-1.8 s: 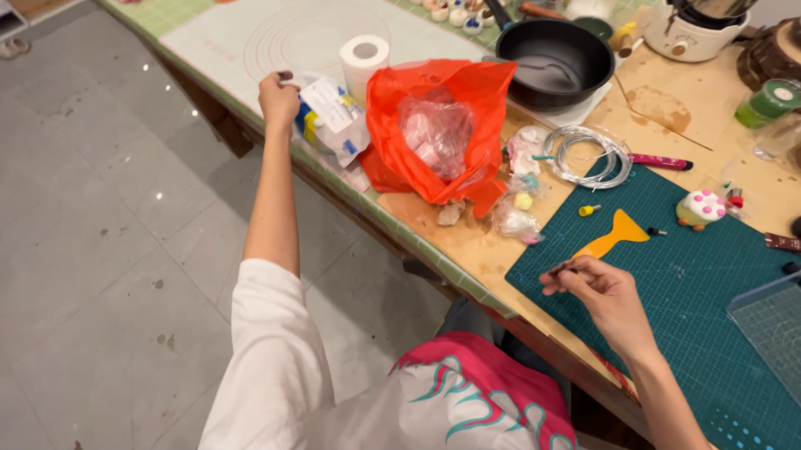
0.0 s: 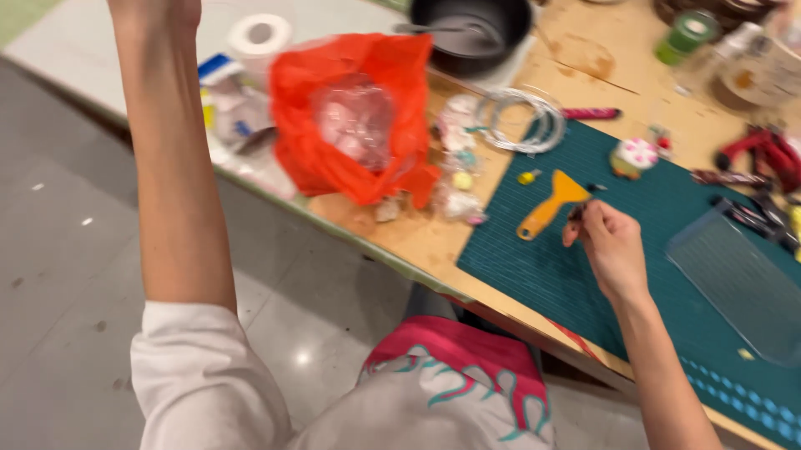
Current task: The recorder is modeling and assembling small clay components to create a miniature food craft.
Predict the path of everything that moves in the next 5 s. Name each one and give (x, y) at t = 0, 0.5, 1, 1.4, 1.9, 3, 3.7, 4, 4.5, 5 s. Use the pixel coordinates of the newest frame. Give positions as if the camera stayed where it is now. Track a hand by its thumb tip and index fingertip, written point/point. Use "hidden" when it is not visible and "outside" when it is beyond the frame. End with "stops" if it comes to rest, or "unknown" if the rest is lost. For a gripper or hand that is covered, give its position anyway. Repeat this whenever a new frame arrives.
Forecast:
white wet wipe: hidden (514, 128) (612, 151) (527, 174) (540, 215) (541, 260) (522, 258) (495, 233) (500, 222) (542, 269)
small black clay ball: (581, 211) (692, 238) (683, 232) (675, 227) (665, 221) stops
right hand: (588, 205)/(574, 223) (685, 246)/(689, 241) (669, 231)/(698, 220) (737, 200)/(636, 189) (642, 241)/(517, 216) (642, 318)/(511, 262) (516, 328)/(500, 278) (510, 323)/(511, 239) (511, 317)/(499, 259) (524, 264)/(590, 206)

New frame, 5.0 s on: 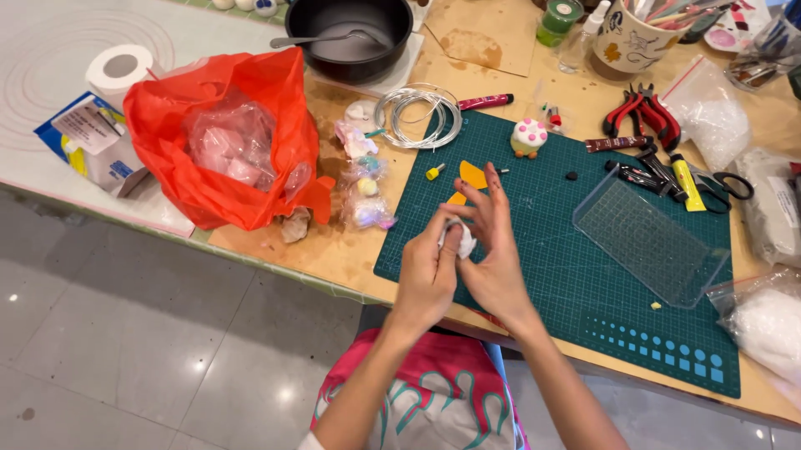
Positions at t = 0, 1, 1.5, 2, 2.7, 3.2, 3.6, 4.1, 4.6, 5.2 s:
white wet wipe: (462, 239) (484, 263) (477, 214) (517, 195) (468, 262) (457, 243) (448, 228) (465, 230) stops
left hand: (460, 226)/(467, 215) (471, 275)/(484, 263) (441, 197)/(487, 192) (479, 253)/(496, 235) (457, 273)/(468, 270) (463, 294)/(463, 255) (469, 292)/(432, 205) (446, 283)/(440, 215) (455, 301)/(468, 284) (365, 231)/(446, 259)
right hand: (444, 237)/(492, 168) (462, 270)/(531, 143) (469, 230)/(464, 186) (521, 184)/(502, 193) (469, 206)/(475, 240) (467, 195)/(475, 226) (455, 192)/(426, 203) (472, 193)/(458, 203) (485, 196)/(467, 211) (483, 192)/(458, 202)

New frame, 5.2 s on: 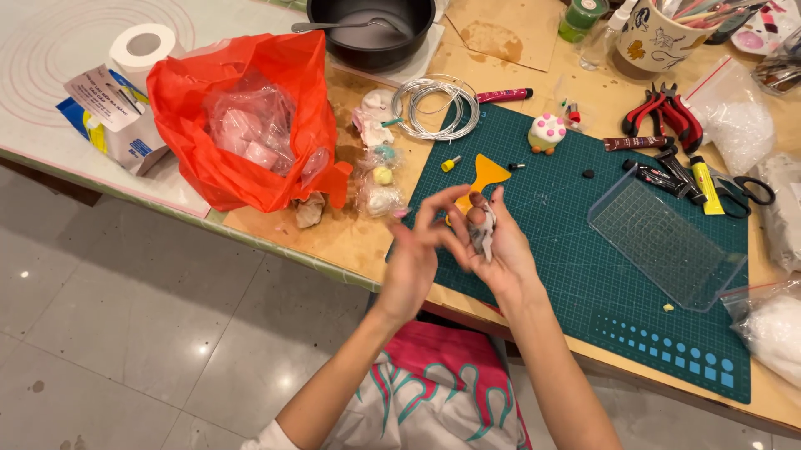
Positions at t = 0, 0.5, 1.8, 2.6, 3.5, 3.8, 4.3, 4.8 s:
white wet wipe: (483, 230) (499, 222) (417, 177) (411, 196) (450, 214) (432, 219) (433, 195) (436, 226)
left hand: (385, 225)/(465, 257) (465, 242)/(492, 239) (399, 173)/(409, 166) (410, 165)/(419, 182) (463, 206)/(465, 210) (438, 187)/(448, 194) (438, 185)/(441, 179) (451, 182)/(462, 197)
right hand: (501, 191)/(476, 199) (524, 182)/(495, 175) (532, 209)/(445, 207) (437, 274)/(435, 211) (451, 272)/(446, 207) (453, 269)/(443, 200) (461, 284)/(433, 257) (471, 277)/(468, 267)

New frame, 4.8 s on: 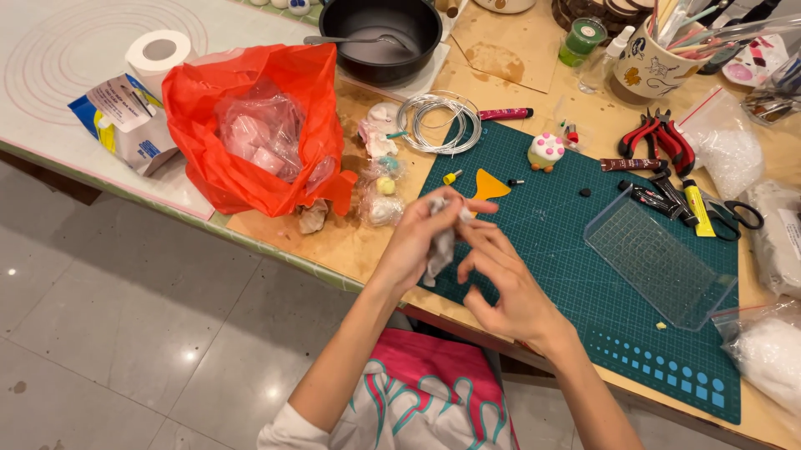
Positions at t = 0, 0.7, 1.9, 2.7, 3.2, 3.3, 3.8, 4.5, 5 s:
white wet wipe: (442, 238) (417, 208) (441, 248) (515, 270) (439, 245) (459, 252) (449, 275) (452, 240) (511, 250)
left hand: (459, 196)/(468, 210) (388, 166)/(416, 176) (450, 211)/(458, 209) (508, 263)/(518, 244) (417, 209)/(425, 188) (441, 224)/(447, 213) (443, 249)/(457, 250) (437, 214)/(445, 197) (498, 268)/(503, 253)
right hand: (474, 290)/(472, 280) (500, 273)/(475, 241) (567, 235)/(472, 238) (514, 230)/(480, 198) (457, 281)/(461, 235) (479, 274)/(470, 234) (447, 274)/(457, 218) (499, 246)/(463, 215) (507, 241)/(462, 215)

